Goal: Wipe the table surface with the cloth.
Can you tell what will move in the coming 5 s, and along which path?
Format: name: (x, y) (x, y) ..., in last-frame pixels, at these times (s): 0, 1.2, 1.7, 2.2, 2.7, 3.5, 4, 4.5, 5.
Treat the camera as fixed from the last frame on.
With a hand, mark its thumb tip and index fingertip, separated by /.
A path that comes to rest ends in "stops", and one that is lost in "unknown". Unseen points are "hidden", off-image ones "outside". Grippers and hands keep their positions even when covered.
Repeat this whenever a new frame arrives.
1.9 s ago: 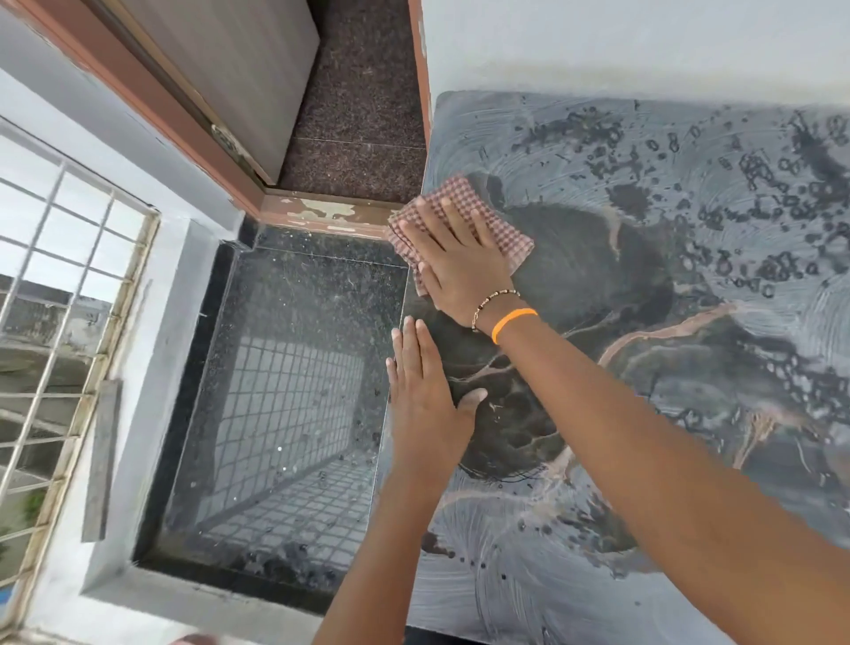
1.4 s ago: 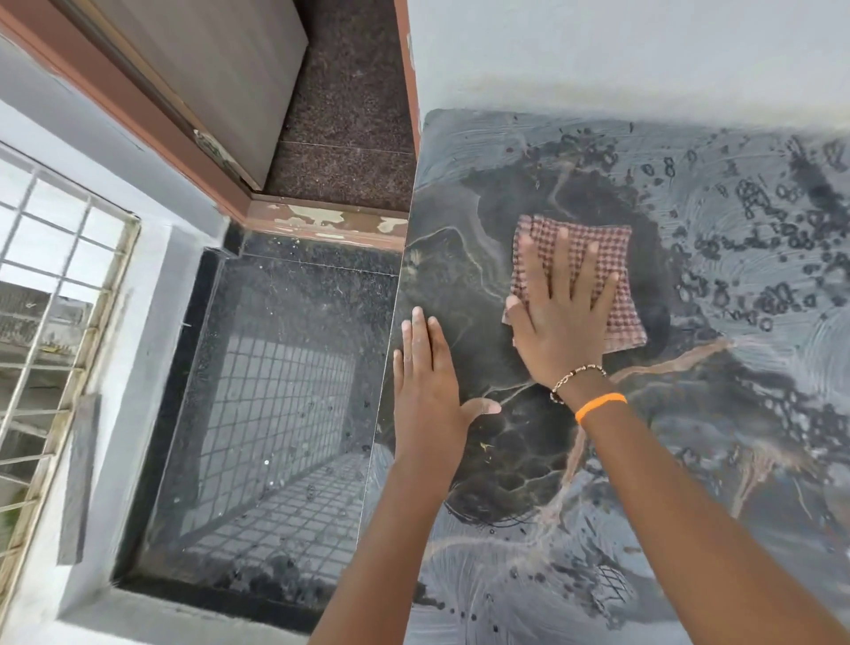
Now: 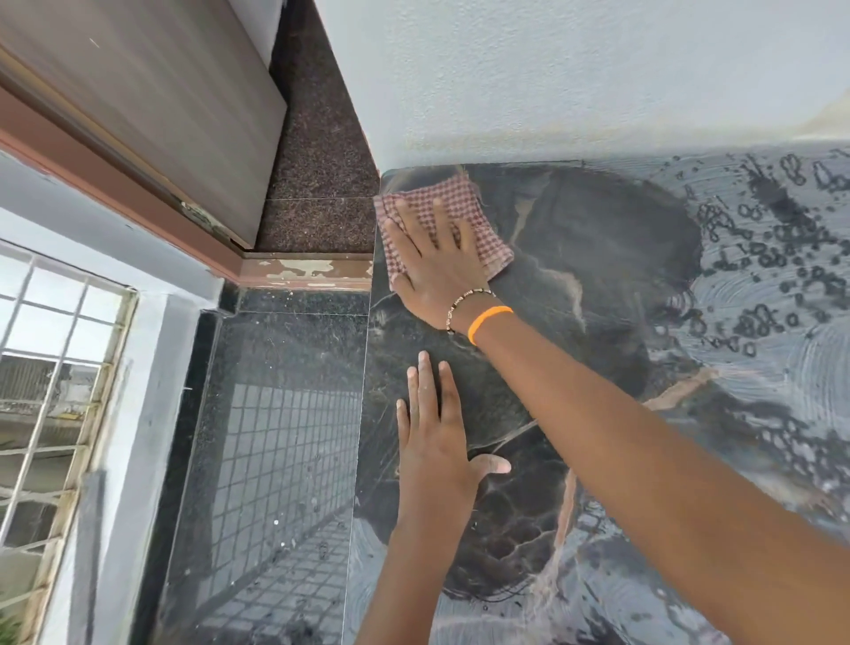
red and white checkered cloth: (441, 235) (501, 289) (773, 364) (543, 422) (827, 526) outside (813, 454) outside (799, 274)
left hand: (512, 448)/(436, 353) (548, 468)/(473, 369) (562, 518)/(494, 396) (553, 561)/(471, 420) (570, 572)/(544, 439) (765, 589)/(725, 447) (764, 583)/(715, 442) (844, 516)/(760, 388) outside/(743, 366)
right hand: (399, 273)/(394, 220) (462, 324)/(456, 268) (704, 379)/(732, 319) (514, 465)/(495, 405) (748, 537)/(787, 465) outside (768, 498)/(746, 431) outside (767, 307)/(750, 256)

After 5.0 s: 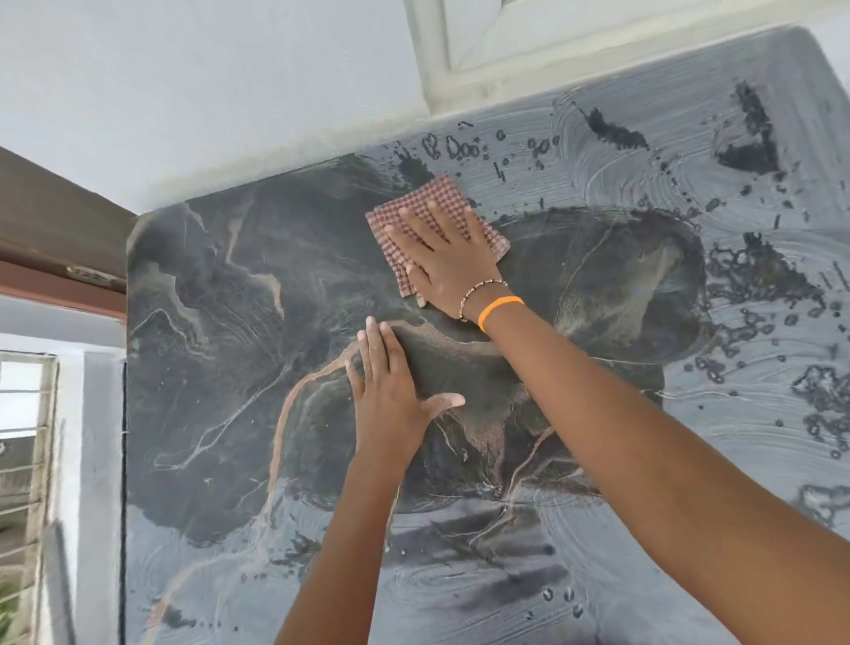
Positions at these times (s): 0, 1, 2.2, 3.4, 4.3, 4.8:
red and white checkered cloth: (434, 234) (392, 180) (471, 235) (718, 367) (765, 359) (820, 390)
left hand: (462, 389)/(379, 321) (447, 350)/(377, 283) (506, 380)/(430, 314) (538, 487)/(476, 384) (671, 468)/(595, 354) (717, 449)/(646, 339)
right hand: (415, 267)/(396, 228) (353, 212)/(347, 169) (447, 271)/(425, 227) (674, 395)/(672, 327) (718, 394)/(705, 328) (758, 418)/(752, 351)

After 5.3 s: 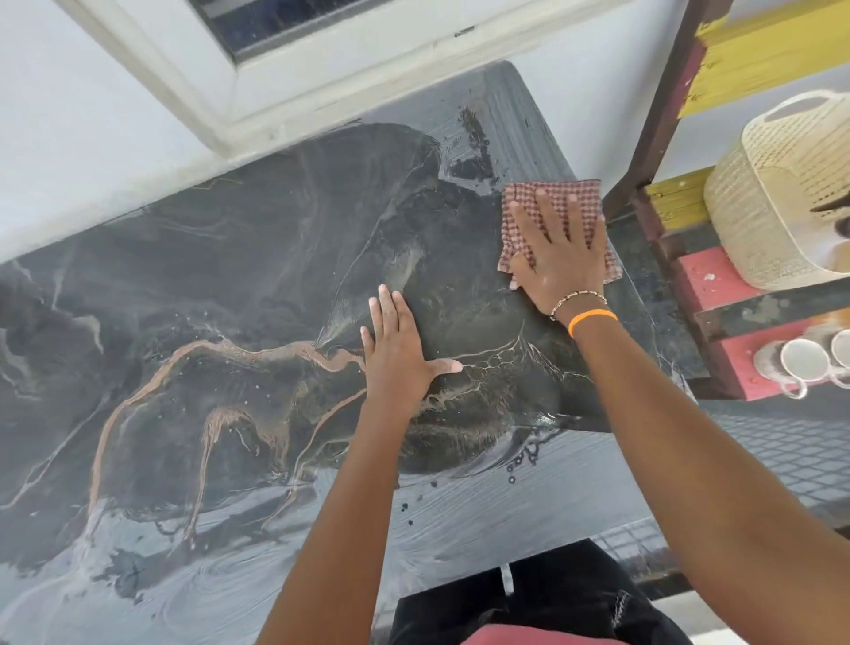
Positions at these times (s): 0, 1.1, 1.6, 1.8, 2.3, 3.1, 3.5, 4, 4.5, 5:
red and white checkered cloth: (556, 231) (548, 198) (450, 116) (518, 123) (355, 155) (546, 174) (488, 198) (479, 273) (593, 340) (341, 324)
left hand: (463, 360)/(391, 289) (441, 286)/(368, 229) (442, 286)/(368, 227) (440, 285)/(368, 227) (441, 285)/(368, 228) (459, 299)/(387, 240) (450, 354)/(373, 292) (468, 433)/(392, 354) (465, 441)/(394, 358) (328, 482)/(262, 413)
right hand: (514, 257)/(518, 209) (504, 214)/(527, 169) (419, 140)/(415, 100) (479, 136)/(497, 92) (330, 187)/(313, 150) (505, 192)/(518, 153) (447, 221)/(459, 172) (451, 315)/(438, 267) (549, 366)/(573, 307) (314, 364)/(313, 306)

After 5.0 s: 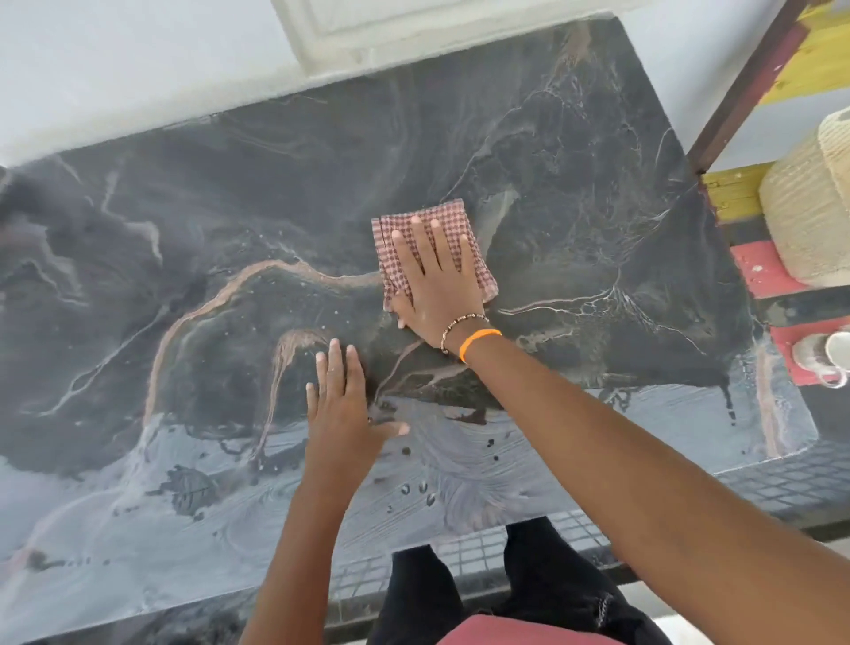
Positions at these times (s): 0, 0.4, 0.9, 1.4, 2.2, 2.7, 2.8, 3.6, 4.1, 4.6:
red and white checkered cloth: (430, 258) (381, 345) (310, 300) (256, 311) (146, 303) (151, 483) (129, 468) (47, 441) (85, 522) (4, 527)
left hand: (409, 415)/(346, 338) (298, 443)/(212, 392) (294, 441)/(203, 393) (271, 455)/(185, 410) (185, 499)/(64, 488) (145, 555)/(9, 521) (117, 568)/outside (81, 579)/outside (11, 626)/outside (21, 641)/outside
right hand: (398, 296)/(402, 237) (367, 397)/(351, 340) (283, 332)/(282, 281) (244, 354)/(223, 311) (127, 340)/(108, 292) (144, 528)/(112, 480) (120, 508)/(83, 465) (53, 470)/(12, 454) (99, 570)/(45, 552) (11, 573)/outside

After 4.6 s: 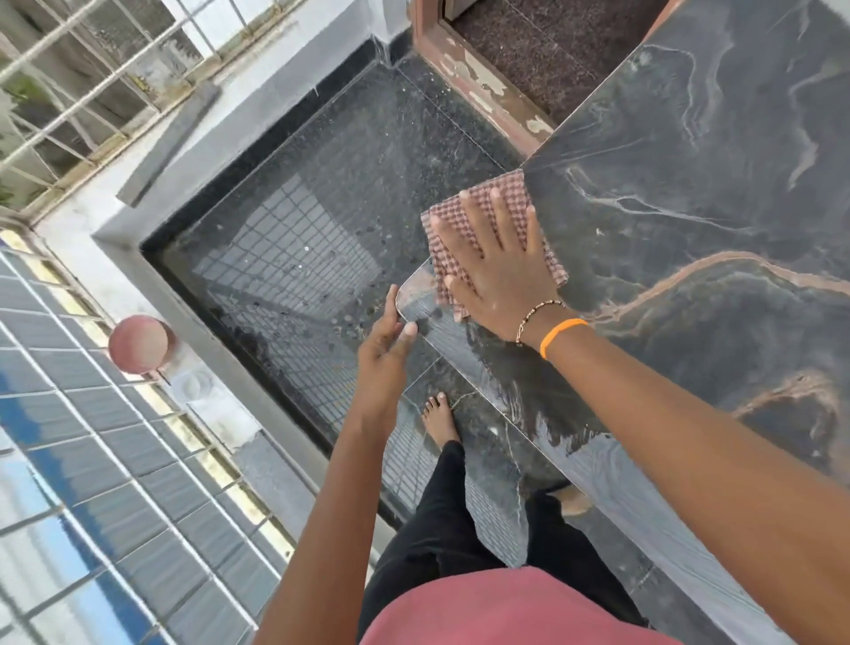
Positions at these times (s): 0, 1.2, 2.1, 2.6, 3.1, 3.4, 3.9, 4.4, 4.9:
red and white checkered cloth: (489, 242) (454, 282) (605, 424) (757, 577) (707, 565) (701, 493) outside (711, 537) outside
left hand: (412, 326)/(404, 283) (421, 356)/(406, 318) (509, 411)/(506, 424) (587, 484)/(588, 496) (588, 476)/(580, 494) (601, 514)/(598, 533) (695, 599)/(690, 580) (641, 566)/(653, 555) outside
right hand: (454, 276)/(442, 218) (422, 309)/(408, 257) (554, 436)/(582, 383) (713, 588)/(731, 525) (649, 568)/(699, 518) (656, 508)/(688, 451) outside (665, 544)/(690, 492) outside

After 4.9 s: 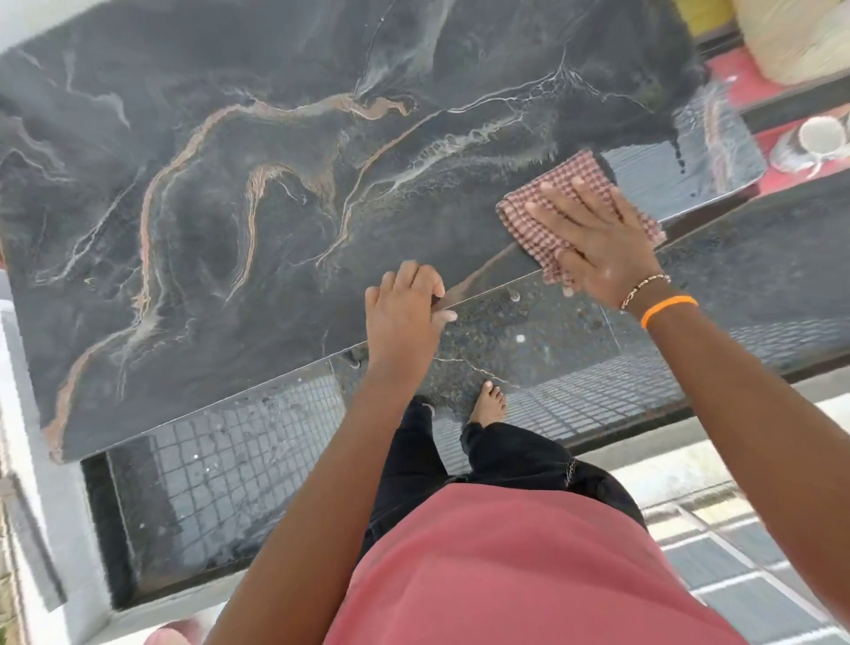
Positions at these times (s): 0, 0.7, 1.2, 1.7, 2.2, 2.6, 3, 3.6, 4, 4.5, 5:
red and white checkered cloth: (576, 219) (510, 214) (716, 175) (581, 128) (702, 83) (743, 164) outside outside outside outside outside
left hand: (453, 314)/(434, 294) (481, 289)/(462, 287) (554, 256)/(538, 248) (566, 244)/(542, 227) (615, 226)/(588, 216) (674, 155)/(665, 161) (771, 56)/(783, 69) outside outside outside outside
right hand: (558, 251)/(533, 207) (481, 241)/(463, 200) (671, 189)/(697, 137) (545, 147)/(534, 102) (663, 91)/(674, 43) (756, 163)/(755, 145) outside outside outside outside outside

